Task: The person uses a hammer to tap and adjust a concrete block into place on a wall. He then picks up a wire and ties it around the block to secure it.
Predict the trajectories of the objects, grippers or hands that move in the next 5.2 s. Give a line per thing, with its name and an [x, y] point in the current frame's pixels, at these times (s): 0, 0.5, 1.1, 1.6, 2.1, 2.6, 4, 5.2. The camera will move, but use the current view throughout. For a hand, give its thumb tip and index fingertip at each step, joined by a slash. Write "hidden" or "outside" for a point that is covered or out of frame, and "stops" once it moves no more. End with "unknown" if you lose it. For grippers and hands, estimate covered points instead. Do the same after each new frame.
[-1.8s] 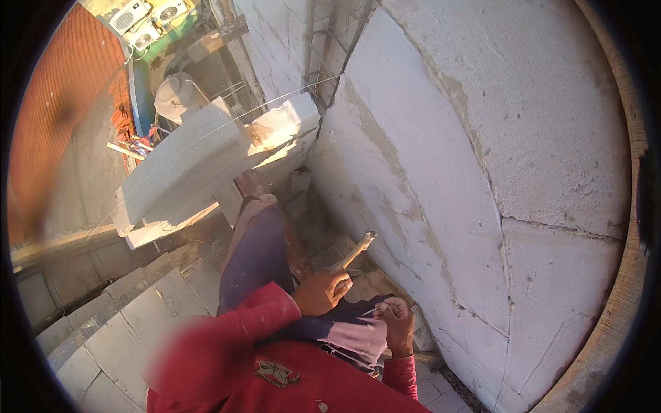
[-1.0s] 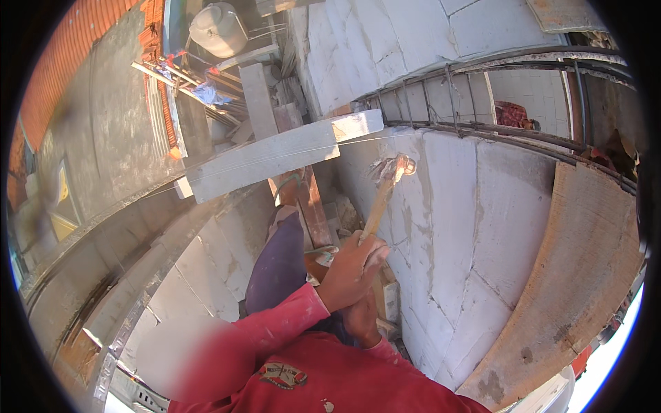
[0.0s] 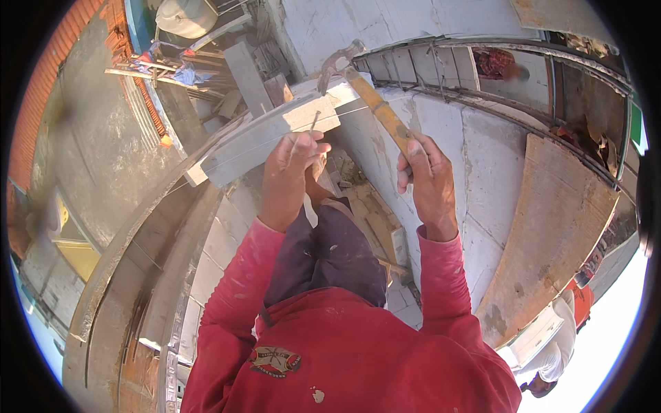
claw hammer with wooden handle: [378, 106] [404, 62] [362, 43] [339, 52] [337, 53] [341, 62] [273, 65] [232, 94]
small metal nail: [315, 121] [225, 114] [279, 76] [296, 70] [316, 71] [326, 81] [293, 58] hidden
left hand: [302, 137]/[315, 146] [228, 129]/[234, 122] [272, 73]/[279, 73] [301, 76]/[303, 73] [311, 77]/[313, 76] [323, 77]/[323, 77] [280, 58]/[287, 58] [239, 100]/[242, 100]
right hand: [413, 144]/[401, 136] [443, 74]/[440, 70] [394, 29]/[395, 36] [353, 42]/[360, 48] [352, 46]/[355, 51] [351, 53]/[353, 59] [299, 59]/[301, 67] [352, 72]/[353, 72]

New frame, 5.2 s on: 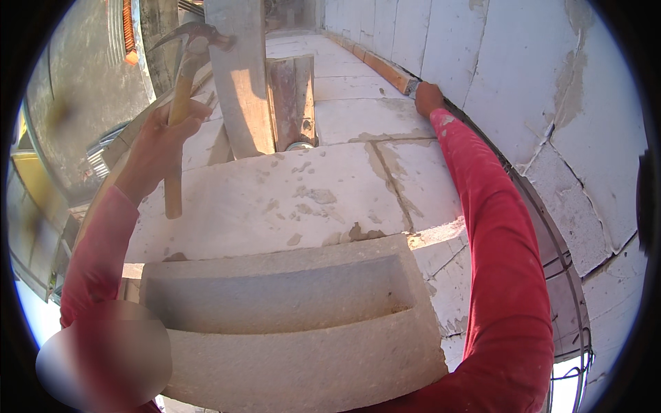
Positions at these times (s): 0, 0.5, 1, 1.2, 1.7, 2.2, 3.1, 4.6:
claw hammer with wooden handle: [182, 98] [176, 103] [175, 118] [170, 122] [165, 123] [158, 125] [149, 131] [140, 140]
left hand: [195, 123]/[204, 116] [190, 130]/[198, 125] [184, 147]/[192, 142] [183, 150]/[191, 145] [177, 148]/[185, 144] [174, 148]/[181, 142] [163, 149]/[171, 142] [157, 157]/[164, 149]

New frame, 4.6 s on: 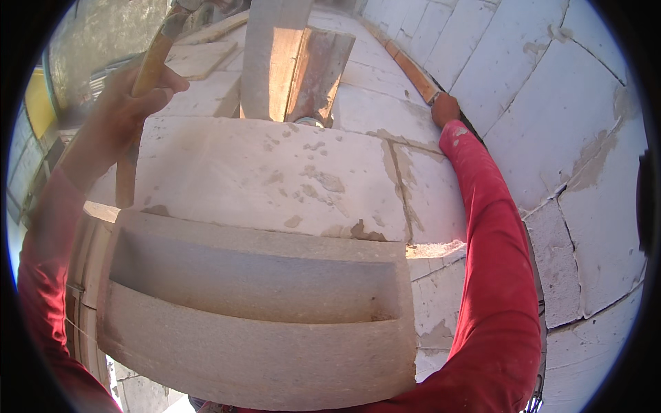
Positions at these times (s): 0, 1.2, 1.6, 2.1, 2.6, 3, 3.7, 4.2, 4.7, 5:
claw hammer with wooden handle: [151, 70] [132, 64] [134, 65] [136, 56] [129, 60] [135, 51] [126, 58] [124, 60] [149, 46] [244, 28]
left hand: [165, 94]/[175, 88] [143, 91]/[155, 89] [145, 94]/[156, 92] [143, 90]/[155, 88] [141, 93]/[148, 93] [144, 89]/[150, 91] [136, 95]/[141, 97] [131, 101]/[138, 101] [161, 78]/[160, 89] [211, 67]/[214, 60]

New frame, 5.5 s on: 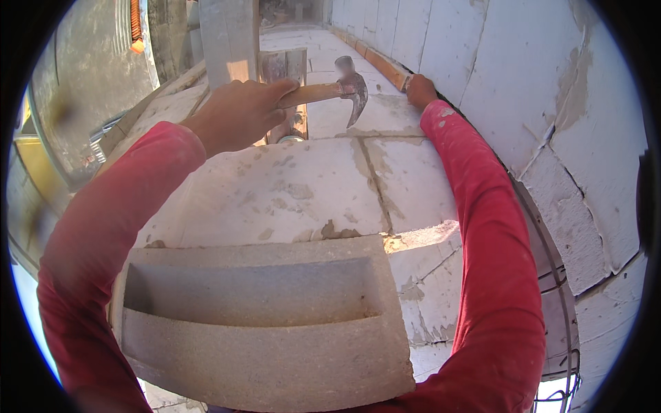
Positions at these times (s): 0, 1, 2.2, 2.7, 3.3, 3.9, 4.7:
claw hammer with wooden handle: [313, 93] [391, 101] [393, 103] [391, 98] [390, 97] [390, 98] [337, 87]
left hand: [279, 114]/[281, 91] [377, 108]/[368, 95] [379, 106]/[376, 92] [379, 100]/[375, 89] [378, 102]/[375, 91] [378, 103]/[374, 89] [321, 94]/[317, 80]
right hand: [407, 86]/[411, 85] [400, 60]/[404, 81] [395, 62]/[402, 85] [395, 60]/[402, 83] [394, 63]/[400, 81] [394, 78]/[405, 82] [409, 87]/[411, 85]

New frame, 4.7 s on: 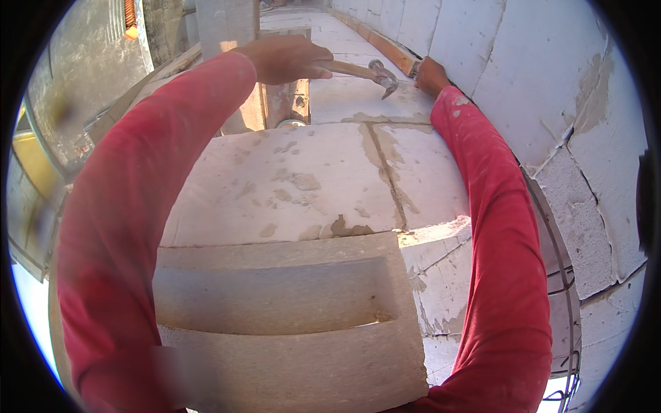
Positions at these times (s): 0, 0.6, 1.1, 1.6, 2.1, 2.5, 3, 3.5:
claw hammer with wooden handle: [347, 69] [393, 85] [404, 87] [410, 85] [405, 87] [406, 84] [400, 83] [364, 56]
left hand: [330, 75]/[325, 61] [381, 90]/[376, 76] [394, 89]/[390, 75] [397, 89]/[393, 74] [394, 90]/[390, 74] [396, 90]/[392, 75] [387, 87]/[382, 74] [336, 70]/[327, 53]
right hand: [418, 74]/[420, 72] [413, 52]/[420, 69] [415, 43]/[418, 70] [413, 45]/[416, 70] [413, 46]/[416, 64] [416, 62]/[416, 56] [411, 47]/[417, 73] [434, 7]/[441, 23]

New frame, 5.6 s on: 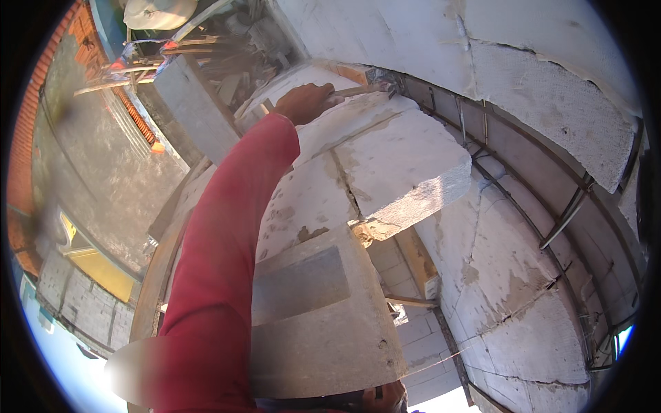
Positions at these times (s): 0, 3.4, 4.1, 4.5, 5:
claw hammer with wooden handle: [352, 92] [299, 99] hidden outside outside
left hand: [343, 102]/[331, 97] [281, 116]/[271, 111] unknown

